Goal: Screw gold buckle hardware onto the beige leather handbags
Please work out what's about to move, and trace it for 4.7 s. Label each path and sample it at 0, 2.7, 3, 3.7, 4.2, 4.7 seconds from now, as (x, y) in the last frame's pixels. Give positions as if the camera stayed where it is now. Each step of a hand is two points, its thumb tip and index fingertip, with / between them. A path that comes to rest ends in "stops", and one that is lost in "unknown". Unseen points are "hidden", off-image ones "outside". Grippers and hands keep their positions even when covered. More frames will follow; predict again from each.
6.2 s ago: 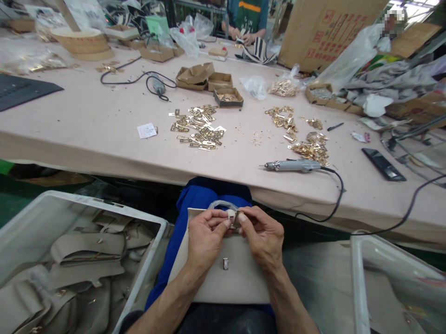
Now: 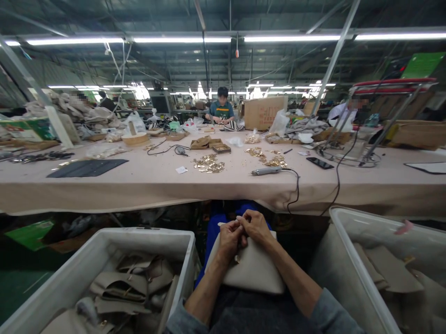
beige leather handbag: (249, 264) (231, 228) (237, 230) stops
left hand: (246, 225)/(248, 227) (232, 205)/(234, 208) (234, 210)/(235, 212) (234, 213)/(236, 211) stops
right hand: (239, 216)/(243, 222) (233, 201)/(232, 202) (233, 201)/(232, 202) (231, 206)/(230, 208) stops

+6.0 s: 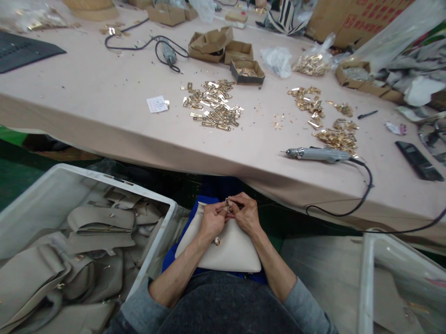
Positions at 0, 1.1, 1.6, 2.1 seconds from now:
beige leather handbag: (223, 245) (230, 236) (241, 232) (242, 231)
right hand: (231, 202)/(227, 199) (230, 200)/(225, 200) (332, 147)/(349, 152) (338, 139)/(353, 150)

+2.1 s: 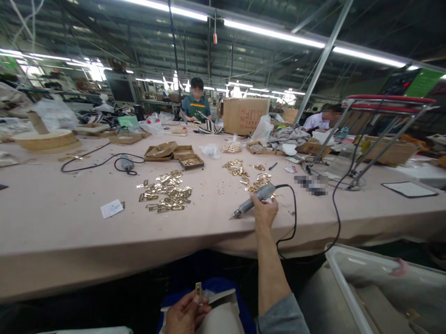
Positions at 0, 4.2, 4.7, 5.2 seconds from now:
beige leather handbag: (217, 321) hidden hidden (218, 308)
gray corded electric screwdriver: (254, 199) (249, 183) (249, 183) (254, 186)
right hand: (252, 194)/(266, 196) (249, 171)/(249, 176) (250, 171)/(250, 177) (253, 173)/(255, 177)

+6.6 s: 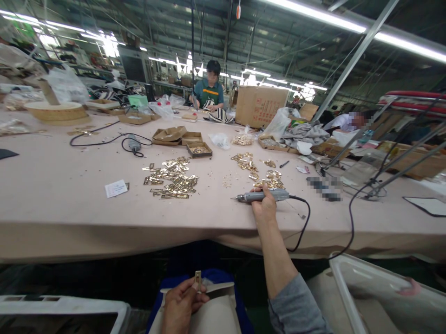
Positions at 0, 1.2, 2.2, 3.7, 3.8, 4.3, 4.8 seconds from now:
beige leather handbag: (213, 317) (211, 316) (211, 317) (208, 326) stops
gray corded electric screwdriver: (263, 196) (268, 198) (269, 198) (263, 204) (264, 205) (266, 207) (267, 207)
right hand: (266, 182)/(266, 186) (273, 184)/(273, 190) (273, 183)/(274, 191) (266, 188)/(266, 194) (265, 189)/(267, 194) (268, 192)/(269, 196) (270, 191)/(270, 197)

